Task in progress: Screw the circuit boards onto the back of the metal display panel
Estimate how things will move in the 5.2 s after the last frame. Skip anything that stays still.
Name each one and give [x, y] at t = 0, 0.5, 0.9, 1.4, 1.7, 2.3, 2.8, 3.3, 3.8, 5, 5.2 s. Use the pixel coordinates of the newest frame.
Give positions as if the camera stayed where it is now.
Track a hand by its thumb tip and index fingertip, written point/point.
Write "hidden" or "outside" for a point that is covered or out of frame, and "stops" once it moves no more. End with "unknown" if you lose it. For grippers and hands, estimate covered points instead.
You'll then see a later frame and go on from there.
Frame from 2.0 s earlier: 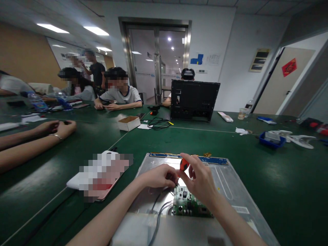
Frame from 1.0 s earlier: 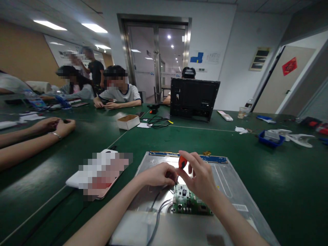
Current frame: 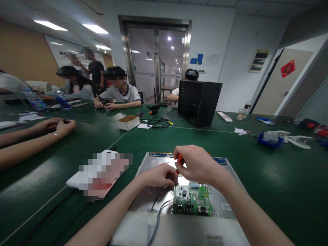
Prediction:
right hand: [178, 165]/[176, 162] [180, 167]/[175, 161] [175, 169]/[179, 165] [171, 165]/[181, 162] [172, 158]/[181, 163] [172, 160]/[180, 162] [174, 162]/[180, 162] [172, 163]/[179, 163] [173, 163]/[179, 163] [174, 165]/[178, 162] [176, 160]/[179, 162]

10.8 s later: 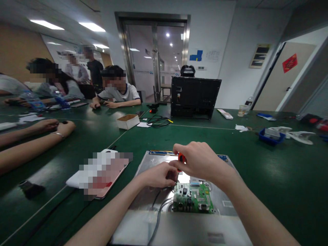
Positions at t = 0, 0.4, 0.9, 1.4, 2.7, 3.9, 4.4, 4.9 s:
orange and black screwdriver: [181, 161] [181, 160] [181, 161] [181, 162] [181, 160] [188, 153] [197, 151] [208, 160]
left hand: [173, 185]/[173, 184] [173, 186]/[174, 184] [173, 186]/[174, 184] [173, 185]/[174, 184] [174, 186]/[175, 185] [172, 179]/[173, 178] [171, 170]/[173, 169] [170, 168]/[171, 170]
right hand: [173, 162]/[178, 159] [175, 162]/[179, 158] [175, 160]/[180, 159] [175, 160]/[179, 158] [179, 163]/[178, 157] [182, 148]/[188, 146] [194, 147]/[199, 149] [209, 152]/[212, 158]

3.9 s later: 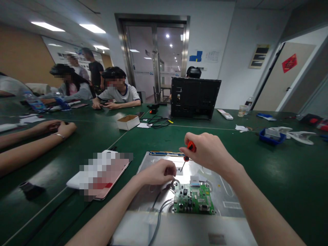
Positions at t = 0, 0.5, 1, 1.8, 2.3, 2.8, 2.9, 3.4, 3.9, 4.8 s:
orange and black screwdriver: [188, 154] [197, 151] [208, 160] [197, 159] [198, 163] [199, 163] [198, 163] [200, 163] [198, 164] [188, 181]
left hand: [172, 179]/[173, 179] [172, 171]/[173, 170] [171, 169]/[171, 171] [172, 207]/[175, 212] [172, 210]/[176, 215] stops
right hand: [182, 149]/[188, 146] [194, 148]/[199, 149] [210, 153]/[212, 159] [197, 145]/[203, 153] [199, 149]/[204, 158] [201, 149]/[205, 158] [201, 150]/[204, 158] [202, 150]/[205, 156] [204, 152]/[201, 150] [189, 179]/[187, 166]

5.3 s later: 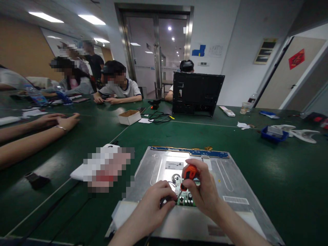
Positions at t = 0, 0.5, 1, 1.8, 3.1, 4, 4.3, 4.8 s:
right hand: [184, 179]/[185, 164] [183, 186]/[181, 160] [180, 188]/[179, 167] [184, 187]/[179, 165] [183, 189]/[180, 168] [185, 186]/[181, 167] [184, 186]/[183, 170] [182, 185]/[181, 170]

